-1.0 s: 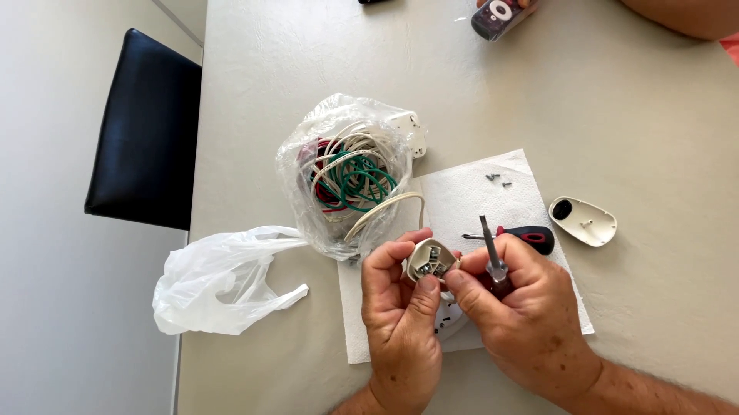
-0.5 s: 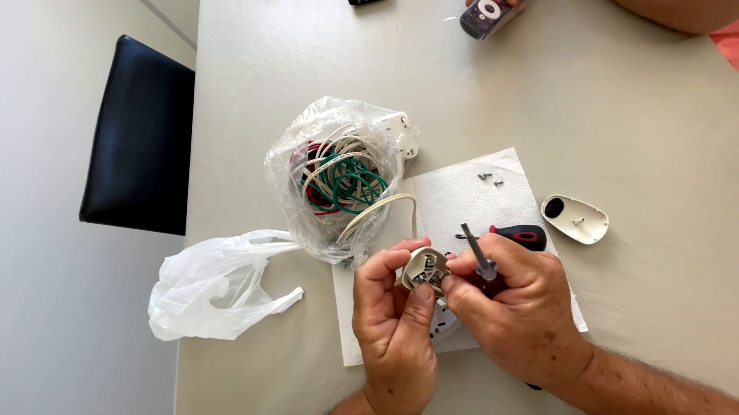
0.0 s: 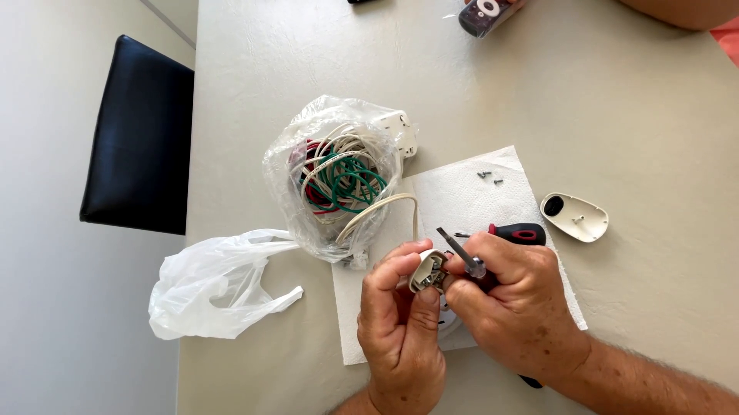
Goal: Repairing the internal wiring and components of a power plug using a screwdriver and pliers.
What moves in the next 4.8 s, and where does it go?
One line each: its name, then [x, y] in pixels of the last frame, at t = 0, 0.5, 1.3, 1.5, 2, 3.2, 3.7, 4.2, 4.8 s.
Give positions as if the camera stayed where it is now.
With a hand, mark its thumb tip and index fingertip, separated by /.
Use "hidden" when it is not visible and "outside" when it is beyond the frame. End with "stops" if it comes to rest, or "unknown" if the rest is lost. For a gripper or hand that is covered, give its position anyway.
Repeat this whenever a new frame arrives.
open cream power plug with cord: [428, 272] [428, 272] [428, 270] [426, 267] [428, 265] [438, 265] [410, 253] [397, 252] [401, 255]
clear-handled flathead screwdriver: [472, 264] [474, 260] [475, 257] [473, 259] [479, 247] [499, 235] [506, 239] [482, 266] [479, 257]
left hand: [428, 290]/[417, 261] [428, 290]/[423, 264] [426, 287]/[426, 256] [422, 285]/[424, 253] [414, 279]/[427, 252] [457, 284]/[440, 229] [422, 265]/[420, 219] [408, 259]/[408, 221] [411, 262]/[411, 227]
right hand: [463, 276]/[489, 290] [465, 279]/[492, 288] [449, 276]/[452, 282] [450, 272]/[458, 286] [435, 274]/[441, 273] [467, 268]/[475, 258] [487, 274]/[490, 256] [486, 286]/[487, 253] [487, 267]/[480, 247]

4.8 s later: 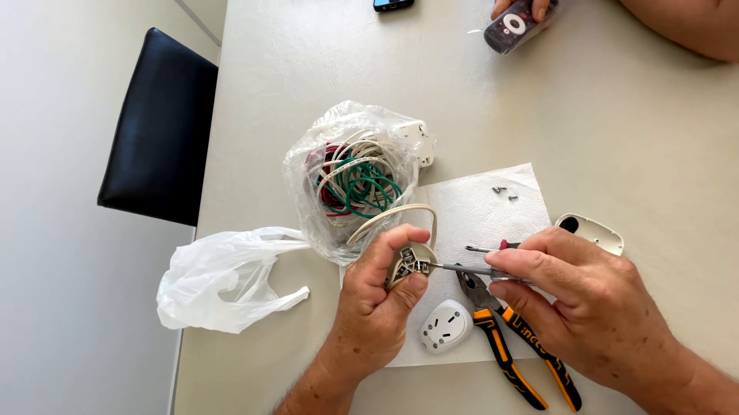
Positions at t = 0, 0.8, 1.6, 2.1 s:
right hand: [498, 283]/[492, 262] [495, 286]/[489, 265] [489, 309]/[501, 267] [494, 293]/[488, 284]

